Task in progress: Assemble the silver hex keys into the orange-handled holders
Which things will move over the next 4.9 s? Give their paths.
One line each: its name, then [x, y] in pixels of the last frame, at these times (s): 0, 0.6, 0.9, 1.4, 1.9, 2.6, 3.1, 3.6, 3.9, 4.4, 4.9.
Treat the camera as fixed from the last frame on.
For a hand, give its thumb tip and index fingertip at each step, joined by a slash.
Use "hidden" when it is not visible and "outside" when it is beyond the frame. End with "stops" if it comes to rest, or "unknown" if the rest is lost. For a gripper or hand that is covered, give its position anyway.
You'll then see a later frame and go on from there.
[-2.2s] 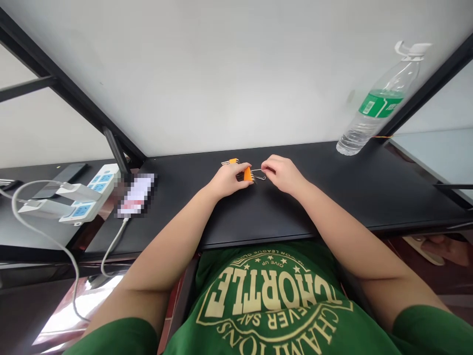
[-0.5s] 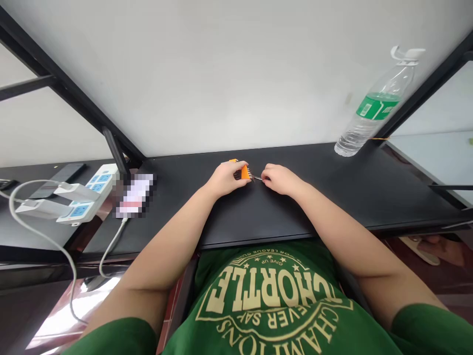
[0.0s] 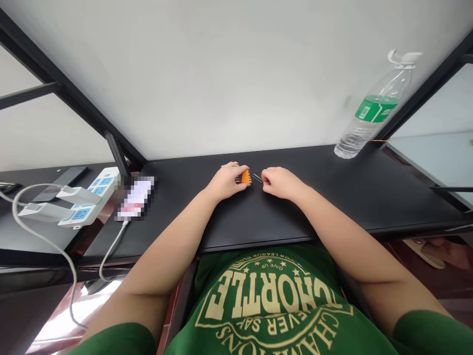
orange hex key holder: [245, 177] [247, 178] [249, 180] [254, 182] [246, 176] [247, 177] [246, 177] [251, 179] [251, 180] [251, 183] [251, 185]
left hand: [247, 184]/[251, 170] [248, 186]/[252, 172] [250, 188]/[254, 174] [256, 190]/[259, 177] [248, 184]/[251, 168] [249, 186]/[251, 170] [248, 186]/[252, 170] [249, 187]/[257, 173] [250, 189]/[258, 174] [252, 192]/[258, 177] [252, 193]/[258, 178]
right hand: [268, 183]/[267, 186] [266, 180]/[265, 183] [265, 174]/[264, 180] [255, 177]/[258, 179] [265, 182]/[262, 184] [268, 190]/[267, 192] [267, 187]/[266, 190] [265, 187]/[266, 184] [263, 187]/[267, 184] [267, 178]/[267, 179] [266, 175]/[265, 181]

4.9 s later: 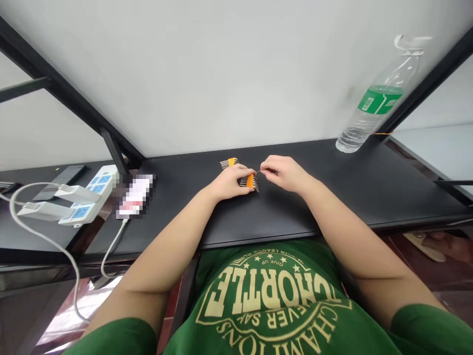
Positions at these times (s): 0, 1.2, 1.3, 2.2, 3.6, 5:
orange hex key holder: [251, 181] [254, 179] [252, 176] [241, 174] [239, 170] [246, 170]
left hand: [251, 189]/[258, 175] [255, 185]/[261, 170] [253, 183]/[257, 168] [243, 179]/[241, 172] [238, 174]/[240, 159] [249, 178]/[249, 163]
right hand: [265, 172]/[264, 177] [256, 173]/[257, 177] [255, 169]/[259, 176] [268, 176]/[266, 173] [274, 175]/[274, 176] [275, 176]/[271, 176]

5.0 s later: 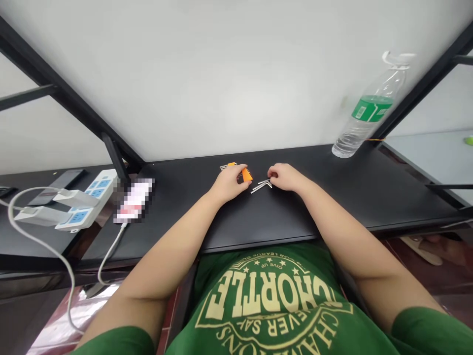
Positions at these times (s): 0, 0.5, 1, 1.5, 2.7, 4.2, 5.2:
orange hex key holder: [246, 175] [248, 176] [252, 177] [245, 174] [252, 178] [252, 178] [255, 180]
small silver hex key: hidden hidden [257, 174] [265, 180] hidden hidden hidden
left hand: [249, 182]/[249, 167] [250, 184]/[250, 166] [252, 186]/[253, 170] [247, 181]/[247, 167] [252, 186]/[255, 171] stops
right hand: [274, 180]/[270, 180] [268, 184]/[263, 181] [261, 178]/[259, 175] [274, 179]/[270, 181] [266, 179]/[263, 174] [268, 177]/[265, 174] [264, 178]/[260, 175]

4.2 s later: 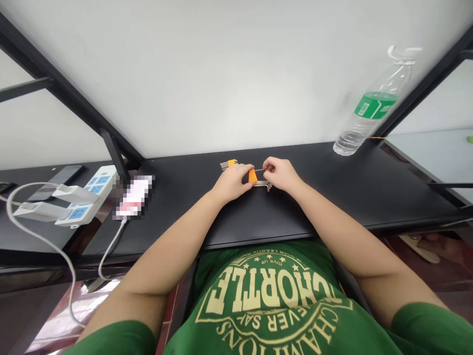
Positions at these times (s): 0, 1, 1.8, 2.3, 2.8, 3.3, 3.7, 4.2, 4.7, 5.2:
orange hex key holder: [252, 176] [255, 178] [247, 173] [247, 174] [246, 173] [245, 173] [244, 170] [244, 170] [250, 173] [248, 172]
smallest silver hex key: [259, 170] [259, 171] [268, 178] hidden hidden hidden hidden hidden hidden hidden
largest silver hex key: [258, 186] [258, 186] [258, 186] [257, 186] [260, 178] [261, 180] [258, 172] [258, 172] [255, 176] hidden
left hand: [253, 183]/[256, 169] [256, 186]/[258, 170] [249, 180]/[249, 166] [249, 181]/[249, 168] [247, 181]/[249, 166] [246, 180]/[248, 165] [246, 177]/[247, 163] [247, 177]/[248, 163] [250, 181]/[252, 168] [250, 180]/[251, 166]
right hand: [269, 175]/[265, 171] [264, 175]/[261, 172] [278, 179]/[273, 180] [268, 186]/[269, 183] [271, 180]/[269, 179] [272, 182]/[270, 183] [270, 175]/[267, 177] [270, 173]/[266, 176] [262, 179]/[254, 177] [273, 178]/[271, 180]

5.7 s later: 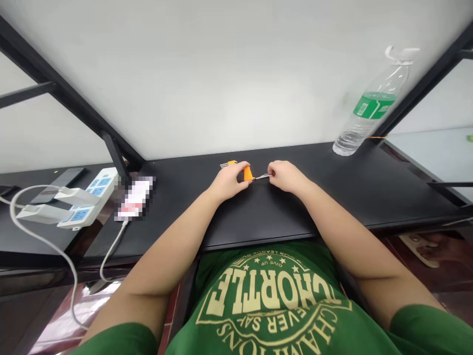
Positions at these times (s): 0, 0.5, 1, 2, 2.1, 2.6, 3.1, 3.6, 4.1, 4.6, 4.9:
left hand: [249, 181]/[251, 168] [247, 180]/[249, 166] [249, 183]/[251, 169] [250, 183]/[252, 169] [251, 184]/[252, 170] [251, 184]/[253, 170] [252, 186]/[254, 178] [252, 186]/[255, 175] stops
right hand: [273, 177]/[271, 178] [270, 171]/[269, 173] [267, 177]/[261, 177] [274, 183]/[275, 183] [272, 182]/[273, 182] [269, 176]/[265, 179] [264, 184]/[258, 180] [267, 182]/[262, 177] [277, 177]/[274, 178] [277, 182]/[276, 182] [272, 184]/[272, 184]

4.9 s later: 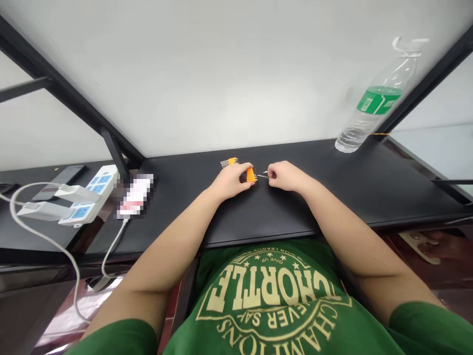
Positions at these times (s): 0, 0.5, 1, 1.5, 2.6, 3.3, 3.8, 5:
right hand: [273, 182]/[272, 181] [270, 172]/[265, 175] [265, 176]/[260, 179] [278, 171]/[274, 172] [272, 180]/[269, 180] [270, 175]/[267, 178] [271, 173]/[267, 176] [265, 180]/[260, 174]

